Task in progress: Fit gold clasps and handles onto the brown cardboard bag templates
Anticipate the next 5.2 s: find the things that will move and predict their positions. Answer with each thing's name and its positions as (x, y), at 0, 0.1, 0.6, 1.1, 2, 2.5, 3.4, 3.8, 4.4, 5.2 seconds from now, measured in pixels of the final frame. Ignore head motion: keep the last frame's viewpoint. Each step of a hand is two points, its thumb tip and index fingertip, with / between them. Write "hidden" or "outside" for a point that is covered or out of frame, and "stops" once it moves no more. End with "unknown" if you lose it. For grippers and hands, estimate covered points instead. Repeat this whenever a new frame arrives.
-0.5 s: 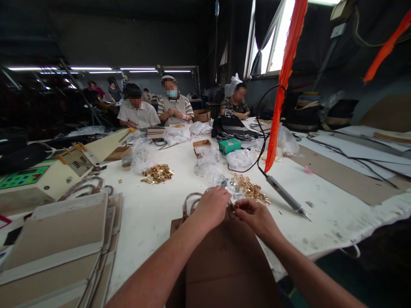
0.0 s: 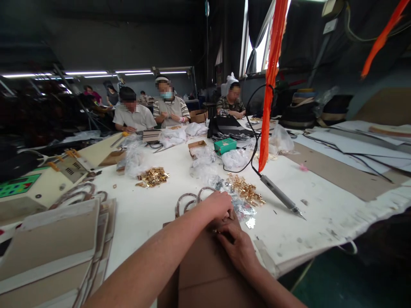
brown bag panel with handles: (211, 272) (211, 273) (222, 267) (223, 270) outside (214, 293) outside stops
small gold strap loop: (216, 231) (215, 228) (235, 213) (240, 214) (226, 223) (216, 228) stops
gold clasp plate: hidden hidden hidden hidden hidden hidden (253, 196) (237, 220) (203, 263) (201, 262)
left hand: (226, 217)/(230, 218) (231, 216)/(232, 217) (226, 213)/(222, 210) unknown
right hand: (221, 233)/(218, 233) (222, 231)/(219, 232) (236, 214)/(236, 215) (242, 217)/(238, 212) (230, 233)/(226, 228) (260, 205)/(258, 204) (252, 197)/(256, 201) (235, 219)/(238, 228) (207, 269)/(207, 267) (201, 255)/(206, 265)

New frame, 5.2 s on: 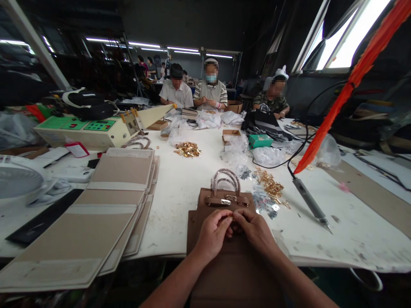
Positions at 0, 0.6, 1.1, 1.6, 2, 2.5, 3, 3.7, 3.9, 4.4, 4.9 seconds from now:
brown bag panel with handles: (230, 261) (226, 246) (227, 243) (233, 238) (234, 238) (231, 238) (230, 236) (228, 236) (230, 237) (230, 238) (185, 256)
gold clasp plate: (231, 217) (222, 204) (214, 194) (212, 191) (212, 191) (211, 193) (210, 193) (210, 195) (210, 196) (208, 195) (170, 172)
gold clasp plate: hidden hidden hidden (239, 194) (236, 193) (231, 194) (230, 195) (228, 195) (228, 197) (219, 191) (195, 173)
left hand: (232, 218)/(234, 216) (216, 208)/(210, 194) (211, 197)/(205, 194) (214, 185)/(215, 188) (212, 187)/(224, 190) (211, 189)/(223, 192) (209, 192)/(218, 193) (209, 193)/(217, 194) (209, 193)/(218, 194) (209, 194)/(218, 194) (159, 158)/(191, 157)
right hand: (234, 212)/(234, 222) (231, 208)/(229, 206) (219, 196)/(213, 192) (240, 197)/(237, 194) (239, 195)/(234, 194) (234, 197)/(232, 197) (234, 196)/(231, 198) (230, 197)/(229, 197) (229, 199)/(229, 201) (230, 198)/(227, 200) (183, 242)/(196, 182)

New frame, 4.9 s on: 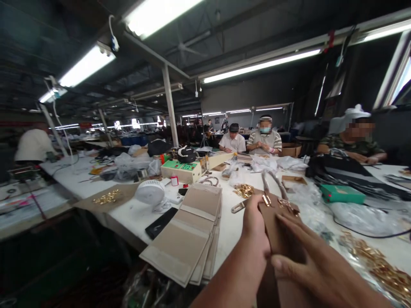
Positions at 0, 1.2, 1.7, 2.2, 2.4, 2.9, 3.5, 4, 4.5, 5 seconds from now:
brown bag panel with handles: (286, 257) (197, 213) (235, 187) stops
brown bag panel with handles: hidden outside outside outside (293, 307) outside outside outside outside outside
small gold strap loop: hidden hidden hidden hidden hidden (359, 242) (289, 245) (276, 244) (267, 245) (267, 246)
left hand: (262, 191)/(280, 193) (179, 221)/(179, 224) unknown
right hand: (278, 252)/(280, 213) (221, 171)/(218, 175) (318, 231)/(314, 230) (371, 249)/(369, 250) (369, 249)/(371, 251) (366, 246)/(364, 249) (292, 240)/(291, 237) (278, 244)/(275, 241) (270, 245)/(267, 247) (271, 245)/(269, 248)

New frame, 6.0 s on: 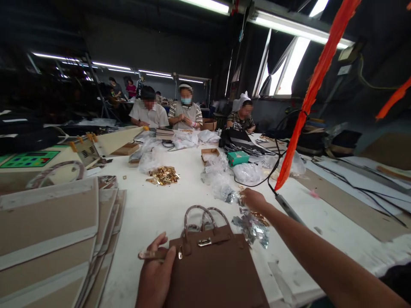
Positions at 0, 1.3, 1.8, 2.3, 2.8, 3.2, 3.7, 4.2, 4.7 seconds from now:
brown bag panel with handles: (215, 274) (221, 305) outside outside outside outside (215, 296) (224, 282) (221, 295)
small gold strap loop: (241, 196) (229, 232) (238, 234) (238, 240) (238, 245) (235, 249) (227, 240) (235, 239) (235, 239)
left hand: (174, 244)/(165, 235) (226, 228)/(223, 228) (231, 246)/(225, 233) (228, 242)/(225, 239) (227, 243)/(224, 243) (230, 248)/(227, 249) (221, 239)/(221, 241) (223, 255)/(226, 240) (225, 267)/(225, 272)
right hand: (244, 198)/(241, 196) (233, 231)/(232, 233) (243, 240)/(236, 235) (244, 248)/(239, 242) (243, 252)/(239, 247) (240, 257)/(236, 252) (230, 240)/(232, 224) (264, 205)/(260, 206) (263, 209)/(259, 210)

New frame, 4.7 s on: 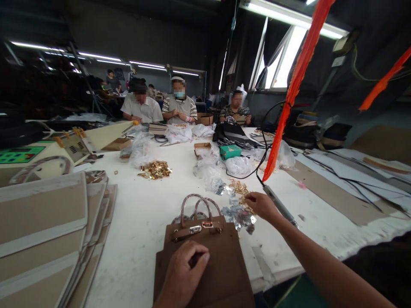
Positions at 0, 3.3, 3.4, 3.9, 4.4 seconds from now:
brown bag panel with handles: (211, 269) (211, 269) (211, 269) (204, 298) (205, 295)
gold clasp plate: (246, 198) hidden (199, 252) hidden hidden
left hand: (207, 253)/(207, 257) (207, 263)/(209, 255) (203, 256)/(205, 250) (182, 249)/(173, 228) (186, 232)/(175, 222)

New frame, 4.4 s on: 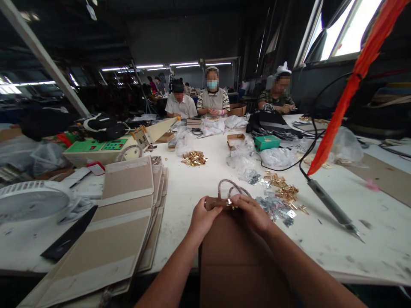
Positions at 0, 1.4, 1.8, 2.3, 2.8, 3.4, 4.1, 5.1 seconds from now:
brown bag panel with handles: (238, 261) (232, 253) (230, 250) (229, 244) (230, 245) (226, 240) (228, 242) (229, 243)
left hand: (222, 206)/(213, 198) (214, 199)/(229, 203) (215, 201)/(227, 203) (214, 201)/(225, 202) (215, 202)/(225, 204) (220, 206)/(228, 208) (218, 204)/(228, 206) (217, 204)/(226, 206)
right hand: (232, 200)/(231, 207) (240, 209)/(234, 206) (240, 208)/(235, 207) (239, 207)/(235, 208) (240, 208)/(237, 209) (240, 213)/(242, 216) (239, 209)/(240, 209) (236, 208)/(235, 211)

